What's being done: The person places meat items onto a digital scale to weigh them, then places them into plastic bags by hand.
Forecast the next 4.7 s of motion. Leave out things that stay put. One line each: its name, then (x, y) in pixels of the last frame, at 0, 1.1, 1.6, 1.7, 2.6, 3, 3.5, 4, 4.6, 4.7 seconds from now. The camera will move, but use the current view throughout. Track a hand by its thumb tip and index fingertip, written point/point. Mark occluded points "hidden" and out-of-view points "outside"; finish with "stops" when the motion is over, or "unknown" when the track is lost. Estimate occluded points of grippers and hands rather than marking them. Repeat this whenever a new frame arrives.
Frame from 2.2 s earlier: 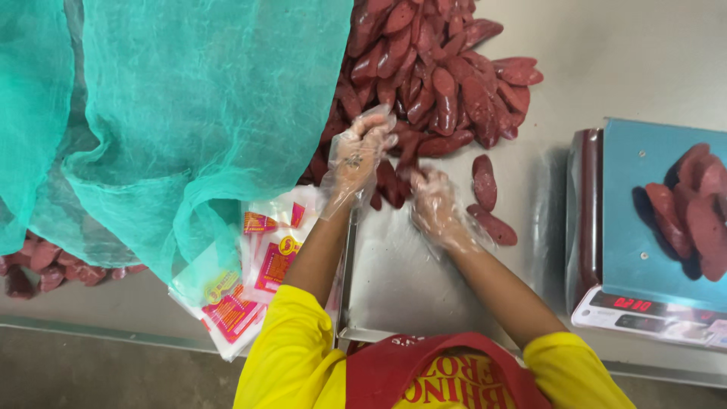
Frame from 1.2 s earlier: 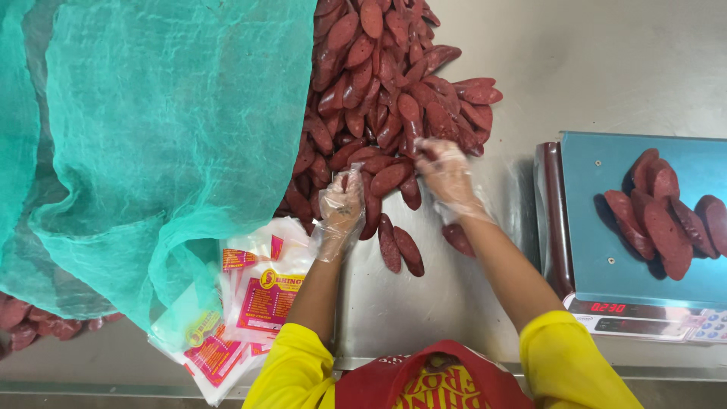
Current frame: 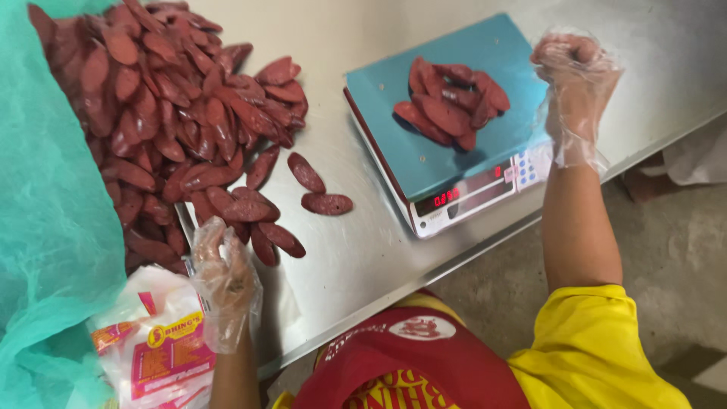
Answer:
clear plastic bag with pink label: (170, 358) (170, 358) (170, 358) (170, 358) (170, 358) (170, 358) (170, 358) (170, 358) (157, 322) (161, 312)
speckled red meat slice: (304, 172) (304, 172) (304, 172) (304, 172) (304, 172) (304, 172) (304, 172) (285, 151) (258, 156) (258, 156)
oval red meat slice: (327, 203) (313, 221) (297, 202) (297, 202) (297, 202) (297, 202) (297, 202) (250, 181) (236, 176) (236, 176)
long pointed red meat slice: (281, 239) (281, 239) (278, 234) (277, 232) (345, 165) (381, 129) stops
left hand: (235, 238)/(225, 226) (268, 281)/(275, 291) (222, 290)/(235, 307) (249, 276)/(249, 276) (281, 231)/(265, 205) (289, 205)/(278, 185) (256, 198)/(249, 178) (234, 327)/(247, 342) (194, 291)/(141, 302) (196, 287)/(147, 296)
right hand: (545, 45)/(552, 46) (322, 226)/(327, 223) (285, 239)/(277, 213) (273, 233)/(272, 212) (397, 141)/(392, 118) (515, 145)/(527, 132) (460, 207)/(452, 213) (246, 221)/(260, 168) (273, 237)/(257, 203) (281, 245)/(266, 214)

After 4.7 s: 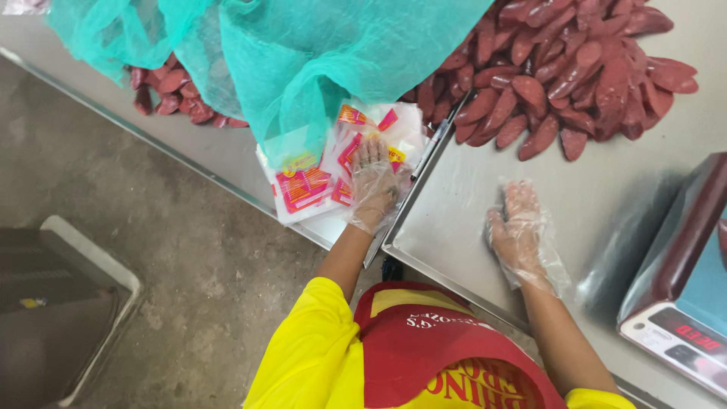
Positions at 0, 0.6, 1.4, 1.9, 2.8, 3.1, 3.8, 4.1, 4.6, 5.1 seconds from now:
clear plastic bag with pink label: (373, 157) (377, 157) (389, 157) (442, 138) (513, 216) (514, 216) (508, 205) (504, 207) (496, 215) (503, 221)
red meat slice: outside outside outside outside outside outside (541, 267) hidden hidden hidden
left hand: (409, 169)/(379, 139) (409, 178)/(406, 157) (408, 173)/(402, 161) (436, 169)/(443, 145) (561, 285)/(575, 241) (549, 273)/(566, 241) (526, 221)/(539, 202) (526, 253)/(543, 237) (519, 229)/(539, 223) (522, 257)/(537, 218)
right hand: (494, 213)/(514, 183) (494, 218)/(498, 196) (495, 219)/(498, 197) (514, 228)/(517, 213) outside outside (527, 273)/(533, 258) (511, 255)/(517, 231) (510, 248)/(509, 232) (717, 272)/outside

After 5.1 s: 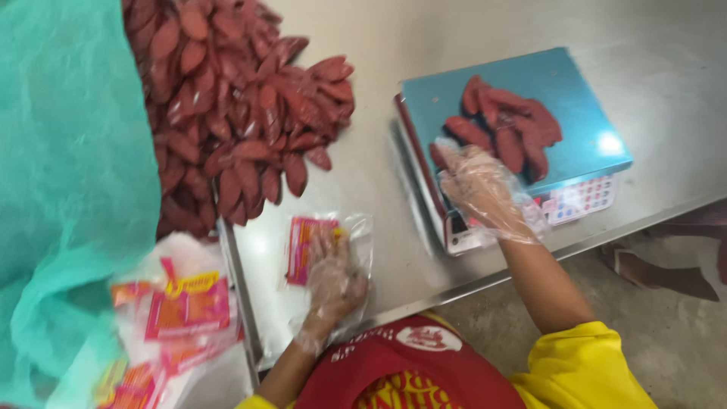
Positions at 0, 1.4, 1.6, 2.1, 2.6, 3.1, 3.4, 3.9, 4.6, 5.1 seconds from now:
clear plastic bag with pink label: (326, 250) (338, 230) (333, 234) (330, 236) (344, 242) (339, 241) (335, 237) (339, 237) (347, 240) (335, 233)
long pointed red meat slice: (443, 157) (379, 244) (368, 241) hidden hidden hidden hidden hidden hidden hidden
red meat slice: (467, 133) (467, 133) (467, 133) (467, 133) (467, 133) (435, 147) (389, 246) (384, 235) hidden hidden
red meat slice: (509, 149) (509, 149) (509, 149) (509, 149) (509, 149) (509, 149) (509, 149) (509, 149) (502, 136) (402, 232)
left hand: (358, 264)/(342, 228) (341, 245)/(338, 218) (374, 258)/(352, 224) (363, 260)/(361, 230) (369, 243)/(359, 218) (380, 249)/(361, 219) (360, 239)/(359, 224) (374, 248)/(372, 223) (365, 235)/(360, 212) (358, 242)/(345, 208)
right hand: (449, 178)/(443, 150) (388, 253)/(379, 247) (368, 249)/(359, 233) (359, 252)/(357, 247) (453, 167)/(450, 157) (443, 150)/(445, 135) (392, 261)/(387, 246) (357, 248)/(353, 232) (487, 152)/(512, 128) (401, 246)/(386, 221)

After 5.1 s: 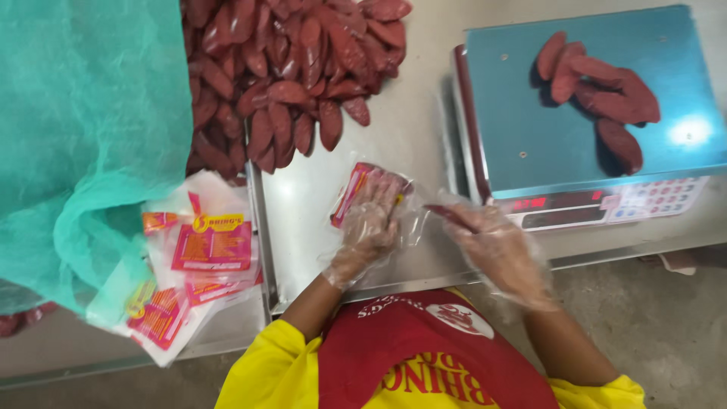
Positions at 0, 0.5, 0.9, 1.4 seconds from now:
left hand: (397, 213)/(389, 175) (414, 214)/(420, 187) (404, 209)/(404, 184) (417, 219)/(412, 170)
right hand: (446, 230)/(435, 200) (410, 206)/(405, 212) (433, 214)/(432, 203) (637, 96)/(639, 83)

